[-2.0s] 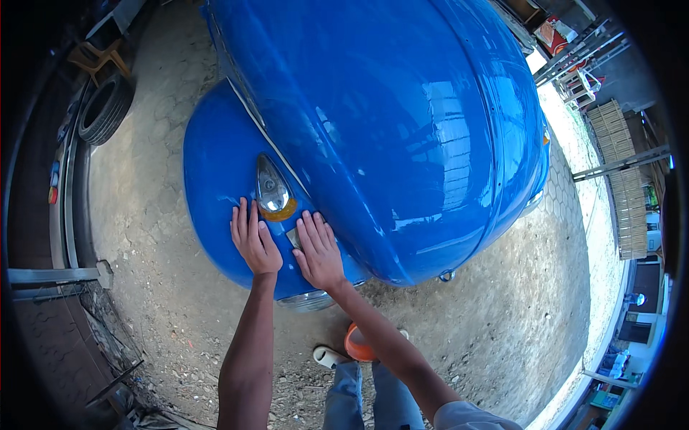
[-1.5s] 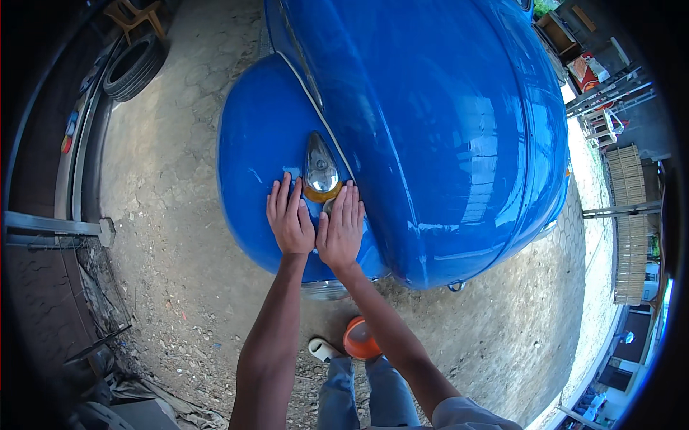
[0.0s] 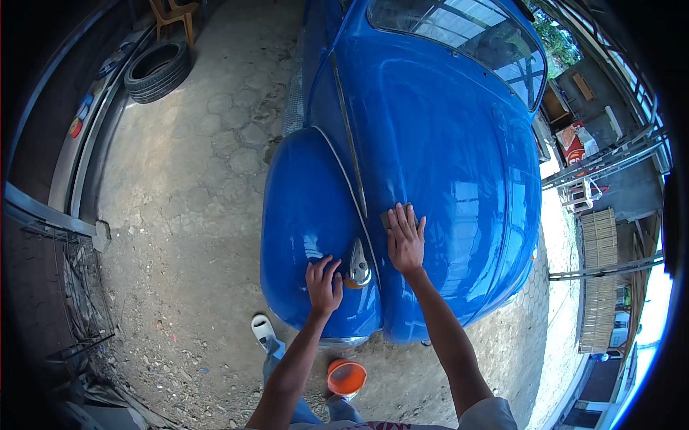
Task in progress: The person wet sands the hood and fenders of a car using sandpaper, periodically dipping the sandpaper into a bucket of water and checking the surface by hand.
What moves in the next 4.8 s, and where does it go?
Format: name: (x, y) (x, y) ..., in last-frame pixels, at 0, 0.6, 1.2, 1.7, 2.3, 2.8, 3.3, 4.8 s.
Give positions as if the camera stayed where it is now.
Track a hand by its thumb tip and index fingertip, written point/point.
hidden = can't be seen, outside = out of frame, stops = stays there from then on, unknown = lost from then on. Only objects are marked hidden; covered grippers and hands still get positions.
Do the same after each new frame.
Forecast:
square sandpaper sheet: (388, 221) (382, 214) (378, 125) (375, 124) (372, 158) (370, 179) (348, 122) (378, 98)
left hand: (337, 275)/(336, 260) (321, 203)/(307, 187) (313, 195)/(300, 180) (369, 138)/(368, 118) (380, 149)/(366, 127) (381, 178)/(359, 156) (358, 122)/(336, 109) (397, 106)/(388, 85)
right hand: (391, 230)/(391, 210) (377, 222)/(382, 197) (412, 149)/(421, 132) (411, 149)/(422, 132) unknown

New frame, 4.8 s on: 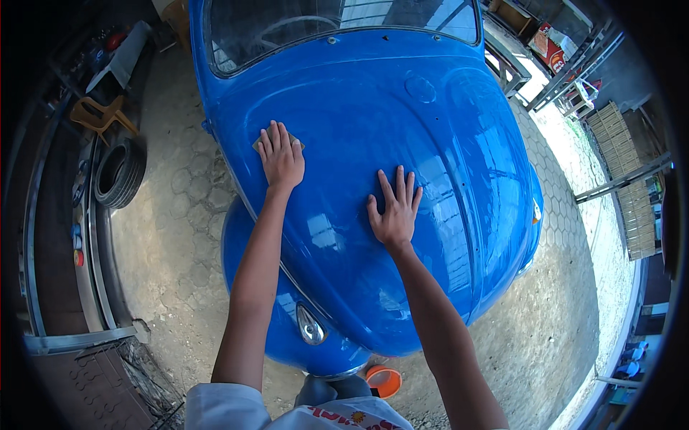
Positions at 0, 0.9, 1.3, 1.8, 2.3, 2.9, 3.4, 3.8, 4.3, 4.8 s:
square sandpaper sheet: (278, 145) (282, 165) (266, 120) (258, 139) (240, 124) (240, 128) (233, 119) (244, 145) (247, 161) (251, 179)
left hand: (297, 144)/(280, 126) (303, 186)/(283, 168) (281, 121)/(261, 111) (272, 150)/(253, 133) (260, 131)/(240, 126) (263, 133)/(241, 125) (258, 117)/(234, 108) (265, 143)/(244, 135) unknown

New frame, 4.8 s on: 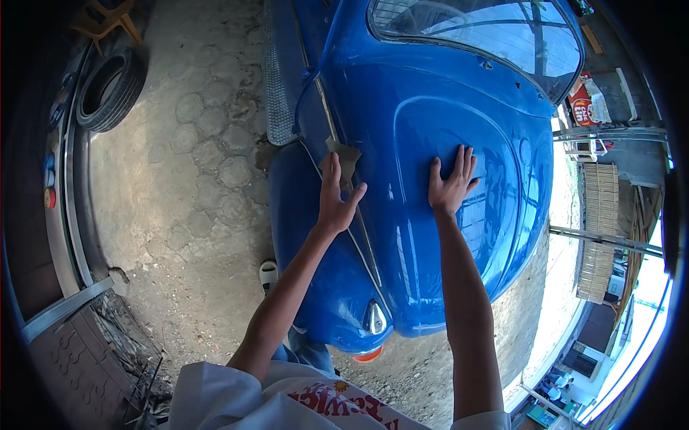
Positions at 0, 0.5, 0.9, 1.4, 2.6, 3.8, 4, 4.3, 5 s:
square sandpaper sheet: (342, 161) (328, 241) (323, 228) (311, 192) (279, 203) (306, 231) (308, 250) (334, 288) (307, 390)
left hand: (366, 185)/(334, 153) (340, 262)/(332, 236) (323, 233)/(314, 216) (316, 191)/(311, 174) (273, 202)/(268, 191) (312, 224)/(293, 211) (326, 245)/(315, 227) (348, 294)/(348, 279) (304, 395)/(301, 384)
right hand: (436, 160)/(463, 147) (375, 223)/(384, 202) (349, 258)/(345, 239) (349, 258)/(340, 243) (352, 256)/(344, 242) (369, 294)/(362, 280) (368, 290)/(360, 278) (368, 281)/(363, 267) (312, 386)/(308, 377)

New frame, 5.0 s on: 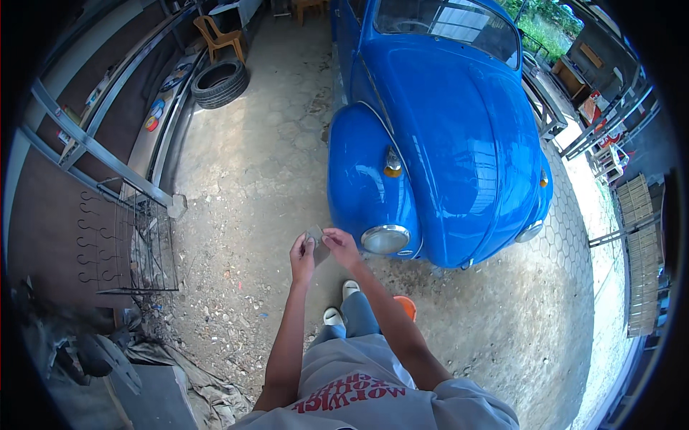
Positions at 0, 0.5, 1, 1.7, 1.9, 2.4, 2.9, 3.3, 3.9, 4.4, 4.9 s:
square sandpaper sheet: (317, 245) (334, 301) (428, 343) (405, 325) (398, 315) hidden hidden hidden hidden hidden hidden
orange plastic bucket: (405, 309) (405, 309) (405, 309) (405, 309) (405, 309) (395, 313) (394, 316) (402, 319) (327, 273) (288, 220) (288, 168)
left hand: (311, 239)/(312, 233) (333, 310)/(317, 287) (413, 348)/(418, 339) (391, 333)/(388, 326) (387, 322)/(386, 316) (382, 327)/(373, 321) (391, 330)/(392, 329) (390, 316)/(385, 313) (342, 275)/(342, 270) (290, 230)/(296, 227) (290, 183)/(295, 185)
right hand: (323, 237)/(322, 229) (337, 288)/(335, 283) (433, 331)/(431, 330) (412, 326)/(409, 323) (402, 316)/(401, 314) (395, 326)/(393, 318) (401, 332)/(399, 331) (405, 323)/(402, 324) (343, 282)/(340, 281) (297, 234)/(296, 237) (295, 185)/(294, 186)

